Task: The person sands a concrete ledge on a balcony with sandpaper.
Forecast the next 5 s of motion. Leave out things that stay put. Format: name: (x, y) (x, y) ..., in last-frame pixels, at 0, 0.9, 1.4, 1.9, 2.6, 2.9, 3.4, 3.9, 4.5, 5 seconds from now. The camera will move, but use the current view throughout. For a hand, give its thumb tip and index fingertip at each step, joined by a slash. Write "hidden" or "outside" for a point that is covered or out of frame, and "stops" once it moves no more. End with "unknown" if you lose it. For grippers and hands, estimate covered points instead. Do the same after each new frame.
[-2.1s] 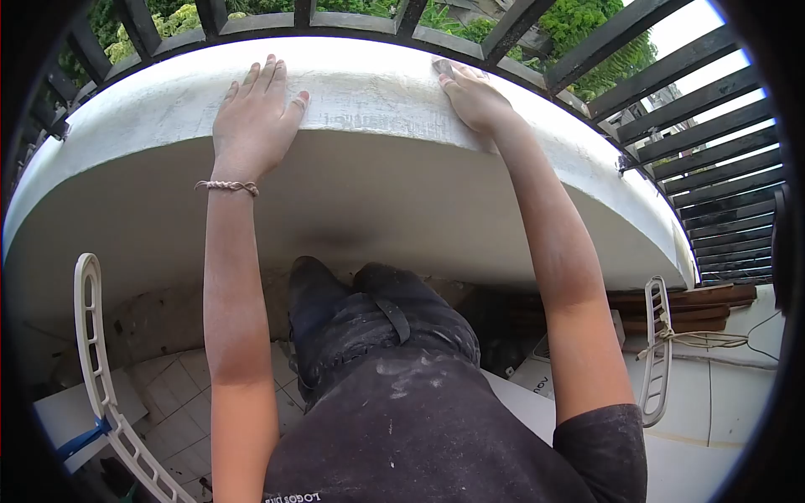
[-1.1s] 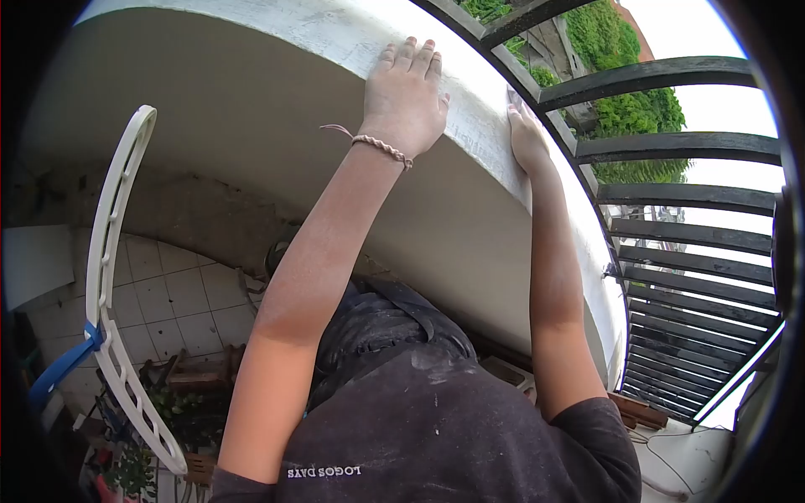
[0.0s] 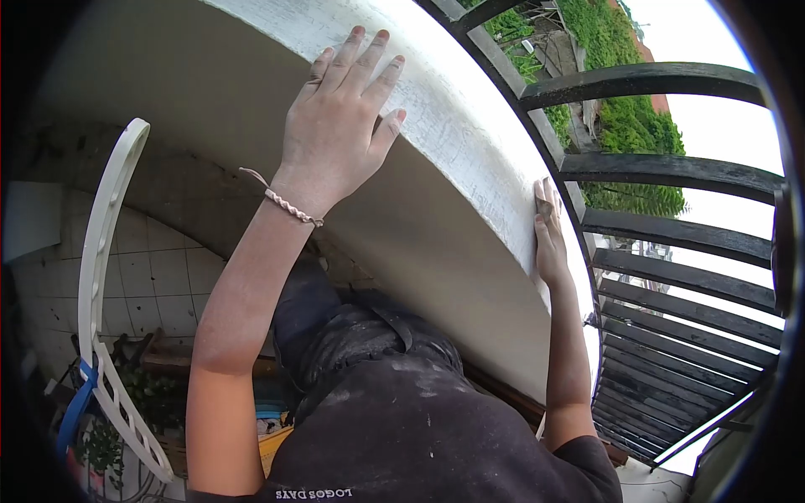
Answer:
folded gray sandpaper: (543, 199) (491, 112) (557, 227) (498, 117) (392, 8) (459, 76) (569, 270) (527, 187) (506, 152) (509, 129)
left hand: (398, 110)/(399, 61) (398, 113)/(419, 45) (410, 123)/(424, 47) (343, 65)/outside (313, 26)/outside (315, 10)/outside (410, 41)/(377, 18) (493, 136)/(462, 124) (497, 139)/(474, 117) (514, 141)/(492, 119)
right hand: (539, 216)/(536, 185) (493, 134)/(491, 110) (555, 231)/(555, 216) (500, 129)/(498, 120) (385, 11)/(396, 13) (458, 85)/(462, 80) (568, 273)/(569, 272) (532, 188)/(522, 189) (511, 155)/(500, 150) (487, 139)/(482, 131)

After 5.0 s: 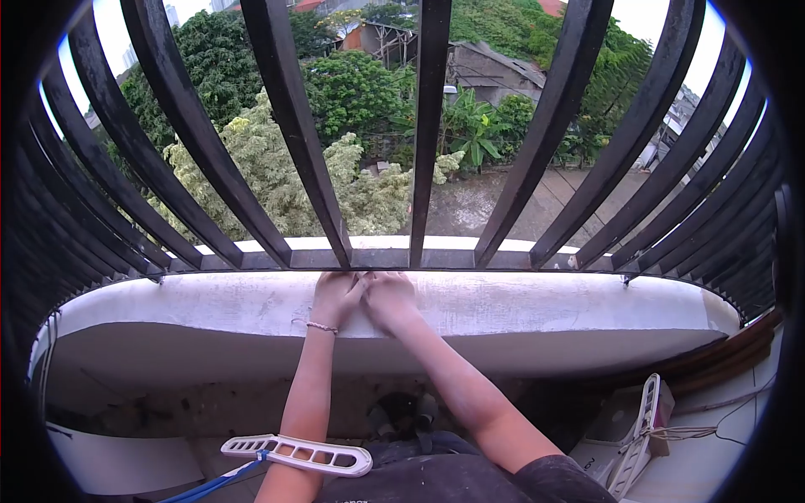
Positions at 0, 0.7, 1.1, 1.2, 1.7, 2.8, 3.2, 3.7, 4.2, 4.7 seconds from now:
folded gray sandpaper: (379, 261) (372, 238) (373, 238) (376, 245) (391, 280) hidden hidden hidden (491, 289) (512, 298)
left hand: (371, 278)/(361, 270) (355, 269)/(352, 261) (363, 271)/(360, 273) (365, 281)/(360, 269) (376, 315)/(369, 283) (408, 274)/(404, 283) (428, 279)/(422, 286) (451, 284)/(442, 289) (481, 322)/(473, 285) (499, 325)/(494, 290)
right hand: (365, 287)/(369, 278) (347, 267)/(351, 244) (358, 265)/(362, 247) (356, 283)/(359, 259) (364, 311)/(367, 285) (395, 285)/(406, 287) (413, 296)/(418, 283) (434, 289)/(439, 278) (460, 312)/(464, 287) (477, 317)/(484, 290)

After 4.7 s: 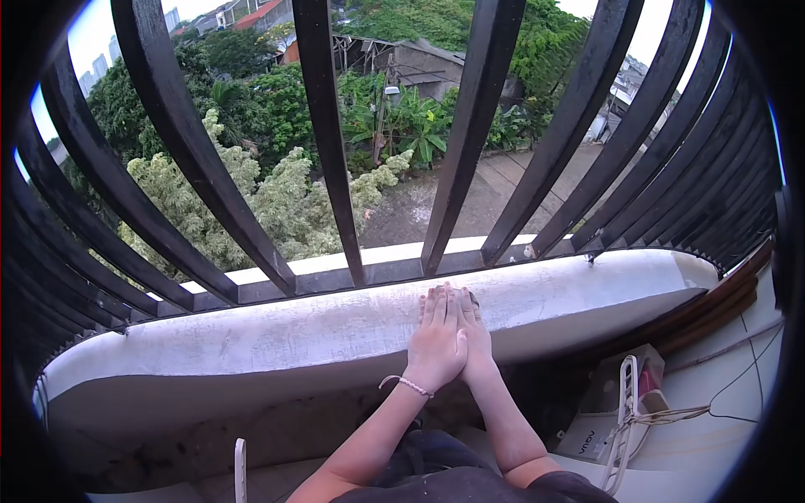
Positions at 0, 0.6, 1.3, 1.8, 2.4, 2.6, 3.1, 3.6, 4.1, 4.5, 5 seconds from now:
folded gray sandpaper: (469, 299) (445, 247) (489, 277) (460, 280) (423, 283) (405, 292) (312, 302) (265, 273) (526, 299) (527, 373) (540, 376)
left hand: (460, 330)/(449, 294) (467, 298)/(457, 287) (481, 301)/(472, 275) (459, 282)/(450, 280) (421, 308)/(411, 287) (403, 327)/(392, 298) (318, 343)/(299, 312) (229, 318)/(216, 309) (217, 308)/(212, 308) (329, 285)/(312, 278) (448, 285)/(424, 295)
right hand: (437, 323)/(440, 295) (447, 304)/(449, 274) (455, 311)/(461, 274) (443, 291)/(448, 266) (404, 315)/(403, 288) (393, 329)/(387, 298) (318, 344)/(303, 315) (251, 302)/(255, 279) (518, 310)/(519, 287) (514, 385)/(521, 361) (527, 389)/(530, 367)

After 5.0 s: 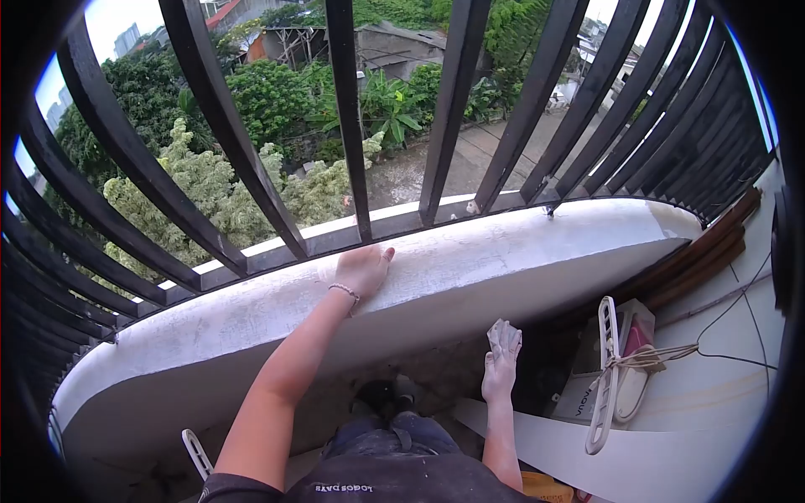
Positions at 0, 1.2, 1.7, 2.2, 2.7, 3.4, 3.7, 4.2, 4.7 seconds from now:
folded gray sandpaper: (503, 336) (541, 355) (554, 367) (550, 393) (539, 393) (486, 373) (405, 345) (306, 329) (299, 323)
left hand: (392, 251)/(373, 263) (560, 277)/(546, 241) (555, 290)/(560, 277) (519, 221)/(499, 206) (587, 292)/(582, 261) (465, 329)/(482, 293) (328, 339)/(313, 301) (198, 368)/(186, 348) (199, 364)/(187, 345)
right hand: (490, 349)/(493, 327) (534, 366)/(537, 349) (545, 378)/(550, 361) (543, 402)/(550, 388) (532, 402)/(538, 387) (481, 386)/(483, 367) (412, 361)/(396, 347) (325, 343)/(294, 340) (319, 332)/(285, 338)

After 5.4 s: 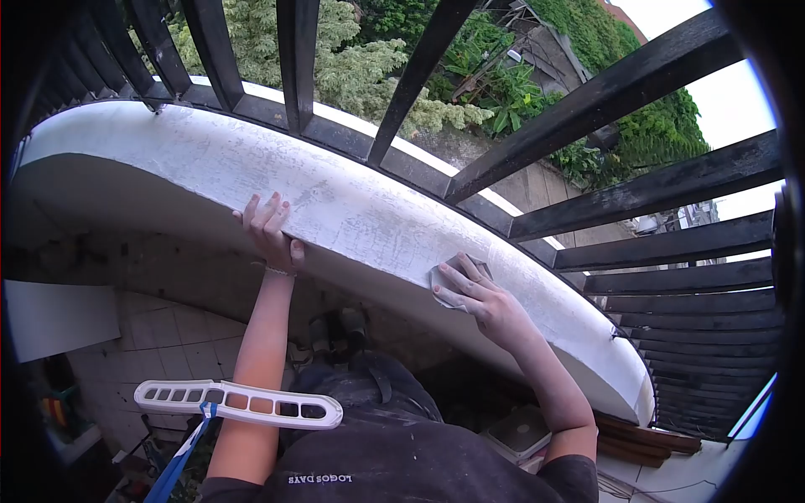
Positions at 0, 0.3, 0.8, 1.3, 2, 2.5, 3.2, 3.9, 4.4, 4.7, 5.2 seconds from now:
folded gray sandpaper: (458, 280) (437, 269) (449, 277) (424, 265) (211, 150) (120, 200) hidden (458, 282) (432, 268) (427, 262) (439, 269)
left hand: (297, 240)/(286, 202) (297, 241)/(285, 205) (296, 241)/(282, 204) (295, 242)/(281, 207) (305, 223)/(283, 202) (290, 224)/(271, 202) (276, 245)/(260, 218) (290, 203)/(288, 195) (295, 173)/(283, 171) stops
right hand: (469, 304)/(433, 287) (446, 296)/(416, 278) (447, 303)/(426, 284) (421, 293)/(402, 261) (201, 259)/(211, 231) (64, 383)/(49, 334) (130, 361)/(97, 344) (460, 312)/(440, 294) (444, 296)/(416, 285) (439, 295)/(409, 283) (450, 297)/(418, 291)

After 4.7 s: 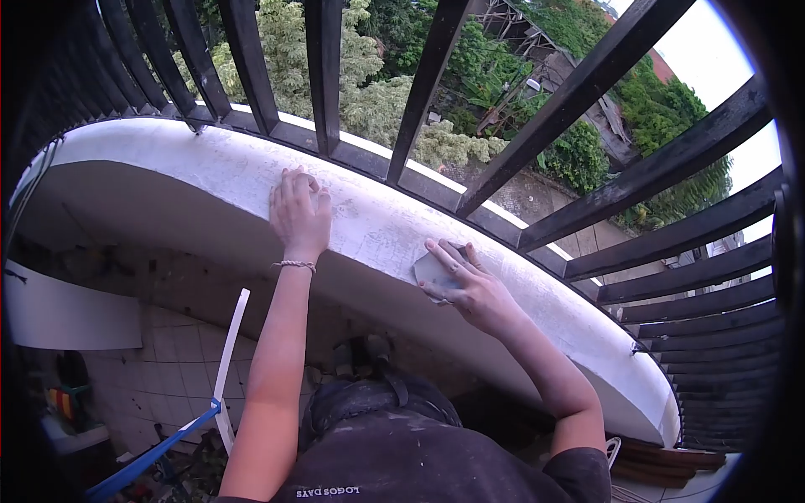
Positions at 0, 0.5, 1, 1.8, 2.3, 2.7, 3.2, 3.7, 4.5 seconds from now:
folded gray sandpaper: (441, 270) (453, 278) (460, 280) (455, 270) (452, 283) (463, 302) (456, 297) (455, 301) (445, 298)
right hand: (453, 302)/(425, 290) (463, 304)/(433, 298) (468, 308)/(438, 294) (440, 287)/(452, 279) (442, 302)/(457, 275) (462, 317)/(449, 302) (458, 309)/(451, 301) (463, 311)/(459, 306) (458, 309)/(451, 306)

